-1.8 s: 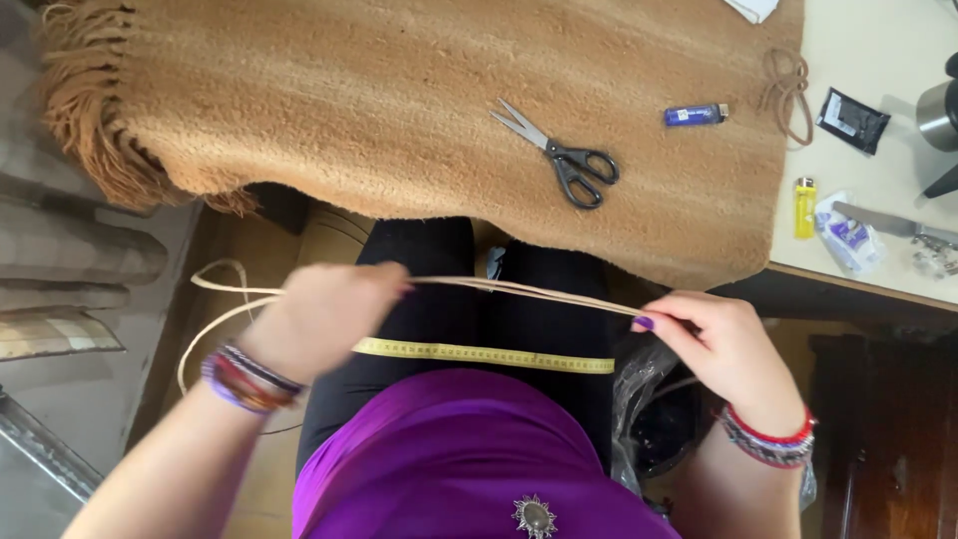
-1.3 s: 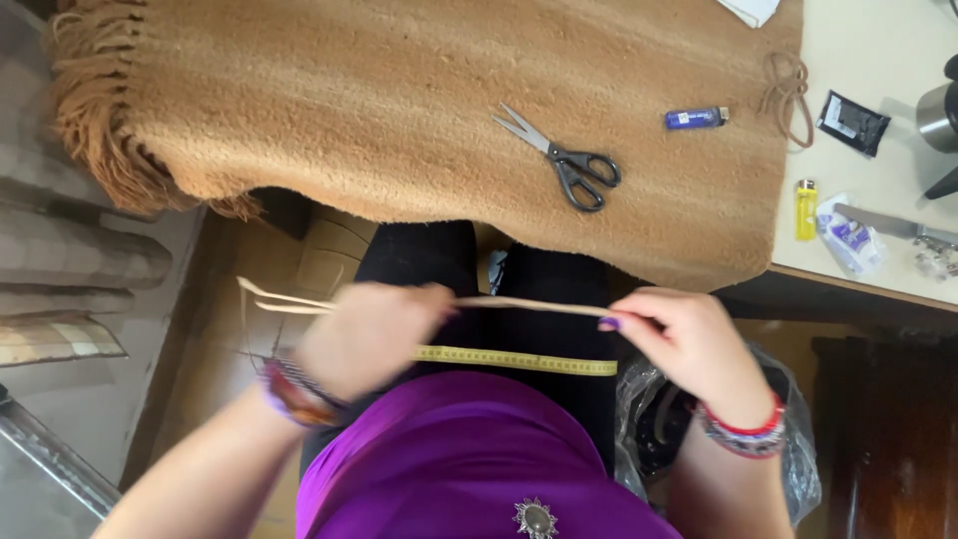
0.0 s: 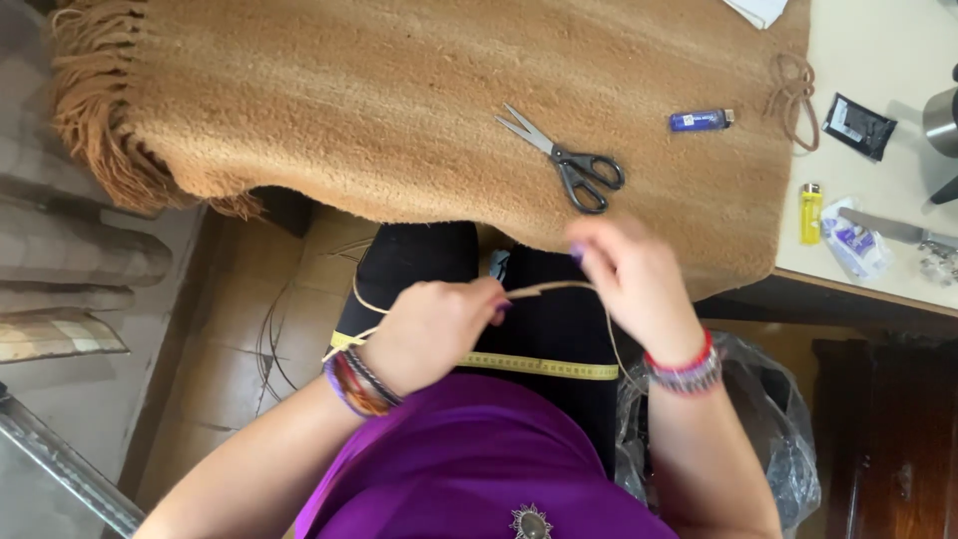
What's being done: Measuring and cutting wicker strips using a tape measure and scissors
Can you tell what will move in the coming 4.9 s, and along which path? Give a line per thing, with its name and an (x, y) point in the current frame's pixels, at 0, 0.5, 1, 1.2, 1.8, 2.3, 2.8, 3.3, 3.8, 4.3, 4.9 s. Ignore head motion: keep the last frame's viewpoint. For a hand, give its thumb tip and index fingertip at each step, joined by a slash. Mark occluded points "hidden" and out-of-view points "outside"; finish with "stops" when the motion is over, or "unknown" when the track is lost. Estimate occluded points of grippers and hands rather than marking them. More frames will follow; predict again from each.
black-handled scissors: (563, 159) (563, 193) (532, 311) (526, 310) (506, 299) (549, 163) stops
bundle of wicker strips: (479, 302) (413, 250) (475, 300) (478, 304) (468, 293) (471, 283) (487, 242) (520, 253) (531, 259) (519, 274) (497, 337)
left hand: (494, 302)/(493, 312) (409, 255)/(409, 277) (476, 302)/(471, 309) (475, 311)/(474, 323) (465, 305)/(472, 333) (468, 289)/(481, 316) (486, 240)/(514, 248) (519, 253)/(546, 254) (532, 261)/(556, 261) (519, 256)/(539, 259) (411, 243)/(317, 163)
right hand: (582, 248)/(573, 231) (582, 243)/(588, 200) (537, 393)/(509, 336) (515, 367)/(508, 337) (501, 352)/(507, 343) (572, 203)/(570, 169) (519, 290)/(503, 291) (517, 286)/(501, 305) (526, 288)/(510, 309) (536, 296)/(519, 317) (594, 350)/(616, 359)

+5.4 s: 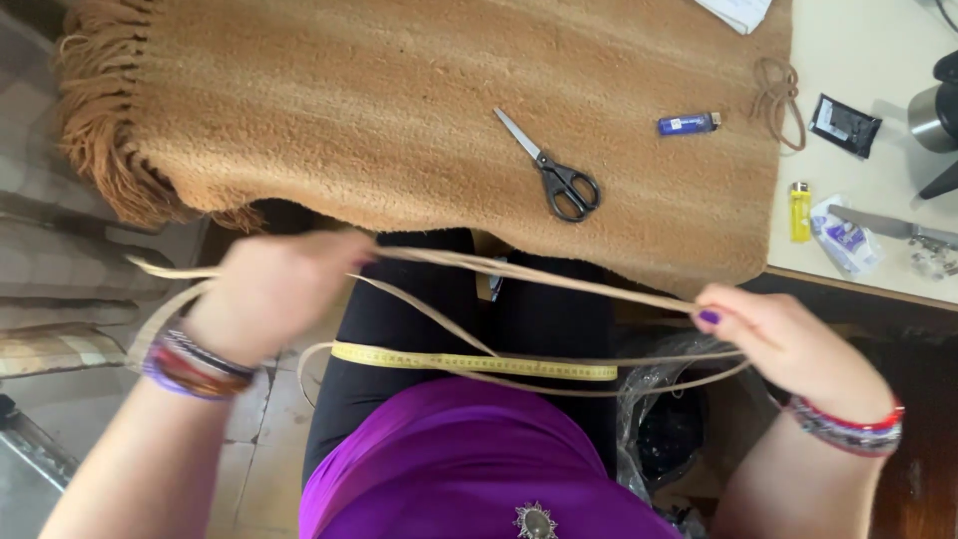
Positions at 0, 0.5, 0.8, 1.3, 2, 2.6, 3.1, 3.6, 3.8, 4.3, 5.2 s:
black-handled scissors: (546, 165) (546, 165) (546, 165) (546, 165) (546, 165) (546, 165) (546, 165) (546, 165) (546, 165) (546, 165) (555, 303)
bundle of wicker strips: (501, 269) (531, 321) (504, 278) (512, 287) (517, 267) (506, 280) (522, 315) (502, 321) (512, 310) (495, 303) (436, 256)
left hand: (346, 265)/(364, 255) (517, 331)/(507, 338) (352, 271)/(337, 274) (398, 290)/(388, 296) (362, 280)/(361, 280) (417, 298)/(426, 289) (520, 322)/(507, 332) (502, 354)/(505, 271) (488, 319)/(487, 321) (513, 302)/(514, 298) (428, 271)/(432, 285)
right hand: (705, 321)/(706, 333) (619, 334)/(598, 323) (703, 324)/(702, 334) (689, 314)/(684, 320) (733, 315)/(728, 325) (651, 305)/(645, 305) (566, 322)/(546, 307) (551, 326)/(530, 319) (579, 311)/(559, 309) (550, 292)/(521, 268) (568, 372)/(546, 332)

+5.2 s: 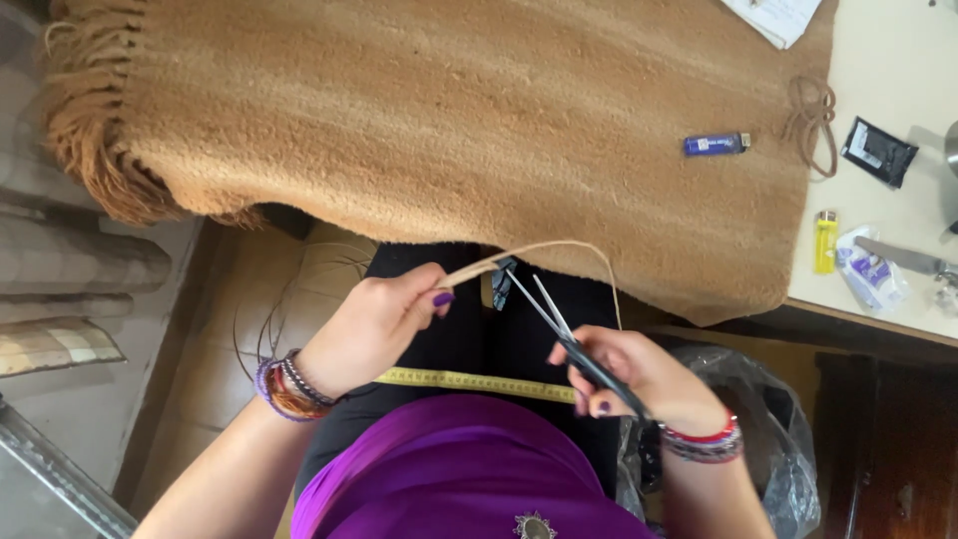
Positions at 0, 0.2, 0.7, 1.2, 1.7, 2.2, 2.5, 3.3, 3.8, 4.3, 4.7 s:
black-handled scissors: (572, 344) (558, 338) (550, 354) (597, 197) (589, 178) stops
bundle of wicker strips: (446, 280) (480, 320) (496, 379) (483, 321) (477, 274) (497, 259) (504, 258) (437, 324) (502, 285) (528, 340) (503, 314)
left hand: (437, 296)/(440, 311) (470, 330)/(469, 337) (502, 389)/(494, 410) (479, 336)/(475, 363) (472, 292)/(480, 320) (499, 261)/(531, 261) (501, 260)/(527, 284) (541, 396)/(567, 312) (326, 271)/(318, 262) (497, 352)/(510, 344) (368, 319)/(384, 273)
right hand: (580, 415)/(556, 364) (550, 407)/(529, 348) (564, 410)/(540, 392) (592, 249)/(617, 210) (532, 300)/(528, 293) (512, 312)/(501, 313) (522, 313)/(508, 324) (547, 346)/(560, 357) (715, 350)/(697, 330) (614, 356)/(627, 363) (654, 358)/(664, 364)

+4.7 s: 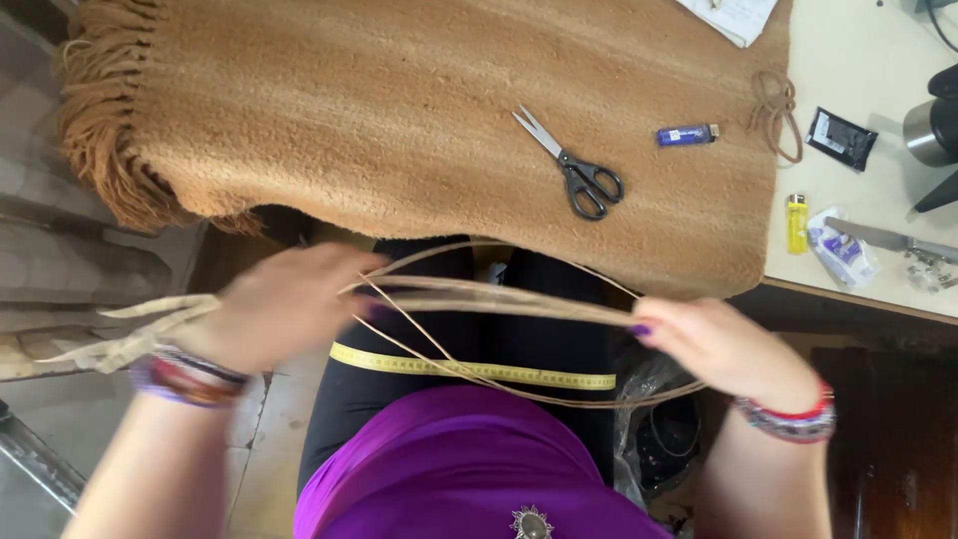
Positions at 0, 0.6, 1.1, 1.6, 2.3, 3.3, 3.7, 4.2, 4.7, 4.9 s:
black-handled scissors: (569, 163) (569, 163) (569, 163) (569, 163) (569, 163) (569, 163) (569, 163) (569, 163) (579, 177) (570, 270)
bundle of wicker strips: (494, 296) (495, 278) (507, 284) (514, 310) (489, 279) (494, 319) (491, 305) (493, 279) (435, 242) (436, 243)
left hand: (366, 304)/(380, 261) (349, 274)/(346, 270) (389, 283)/(395, 276) (488, 325)/(489, 315) (403, 287)/(419, 274) (497, 357)/(492, 275) (428, 301)/(442, 297) (488, 286)/(487, 293) (426, 254)/(435, 271) (426, 257)/(435, 270)
right hand: (640, 333)/(650, 339) (669, 333)/(677, 341) (678, 314)/(698, 333) (623, 327)/(583, 297) (642, 315)/(647, 321) (572, 331)/(552, 329) (614, 321)/(608, 330) (566, 243)/(547, 219) (595, 220)/(605, 186) (568, 330)/(563, 302)

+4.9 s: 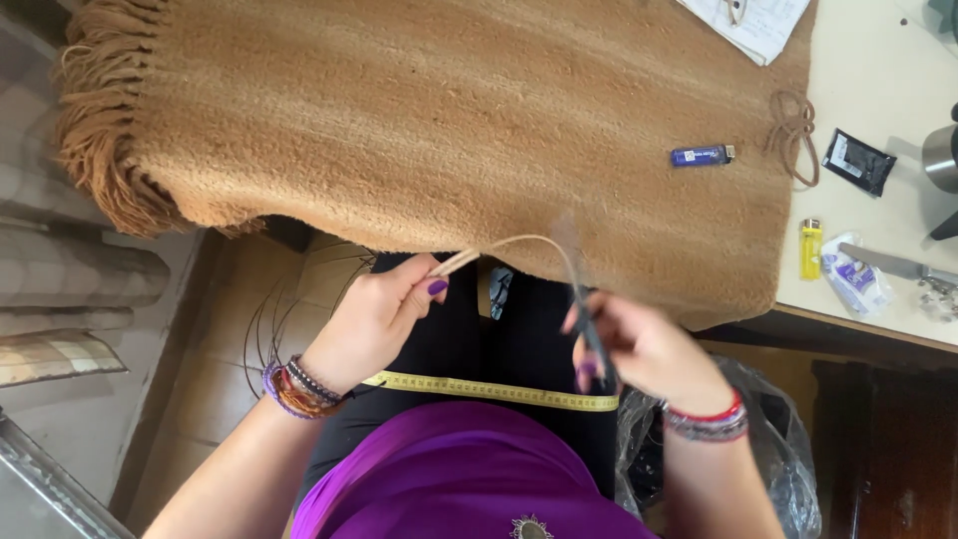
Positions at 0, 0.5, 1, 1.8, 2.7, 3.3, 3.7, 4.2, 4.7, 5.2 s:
black-handled scissors: (582, 307) (550, 341) (567, 297) (593, 195) stops
bundle of wicker strips: (443, 268) (491, 330) (480, 306) (481, 255) (531, 315) (516, 306) (529, 354) (519, 310) (525, 328) (529, 333)
left hand: (433, 283)/(441, 296) (485, 340)/(478, 355) (476, 323)/(469, 354) (485, 256)/(512, 269) (516, 303)/(500, 229) (391, 297)/(410, 276) (486, 398)/(518, 297) (351, 297)/(338, 286) (449, 335)/(452, 322) (543, 389)/(548, 279)
right hand: (576, 361)/(571, 332) (529, 390)/(524, 357) (558, 332)/(550, 315) (524, 332)/(508, 344) (556, 339)/(573, 365) (674, 358)/(658, 328) (595, 380)/(618, 383) (711, 371)/(725, 384) (673, 365)/(681, 372) (554, 347)/(584, 348)

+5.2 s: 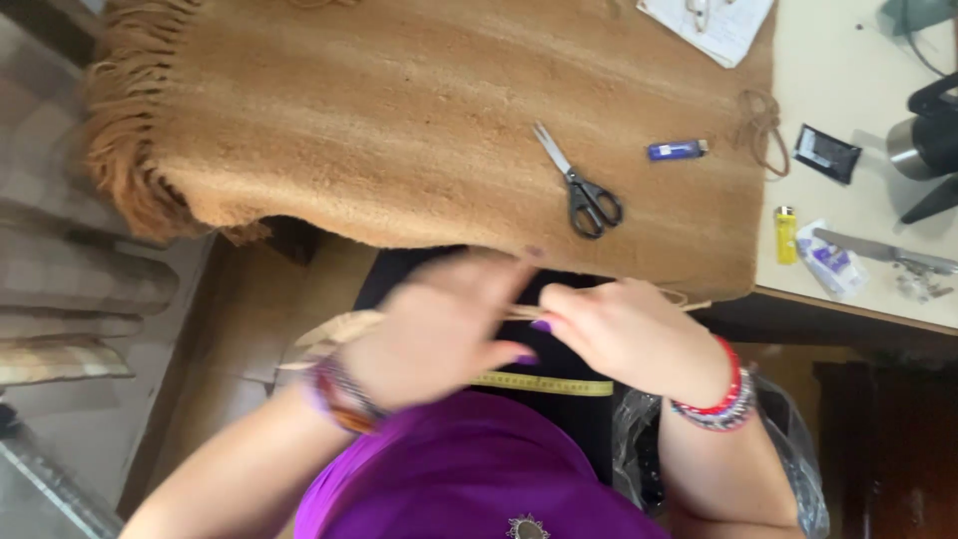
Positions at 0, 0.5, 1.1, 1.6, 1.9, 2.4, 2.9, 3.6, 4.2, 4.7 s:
black-handled scissors: (575, 181) (575, 181) (575, 181) (575, 181) (575, 181) (575, 181) (575, 181) (574, 179) (542, 302) (525, 286)
bundle of wicker strips: (521, 313) (488, 282) (482, 281) (487, 282) (516, 322) (473, 297) (478, 302) (475, 255) (429, 237) (475, 286)
left hand: (534, 358)/(535, 256) (329, 293)/(355, 253) (327, 278)/(334, 268) (368, 269)/(381, 266) (515, 341)/(535, 270) (406, 301)/(415, 256) (406, 300)/(423, 293) (473, 264)/(474, 268) (420, 253)/(426, 241) (459, 281)/(468, 284)
right hand: (545, 325)/(573, 325) (658, 330)/(672, 338) (641, 333)/(653, 339) (642, 320)/(629, 318) (559, 335)/(537, 322) (591, 325)/(571, 314) (611, 318)/(596, 319) (587, 223)/(596, 188) (556, 366)/(532, 333) (517, 332)/(503, 313)

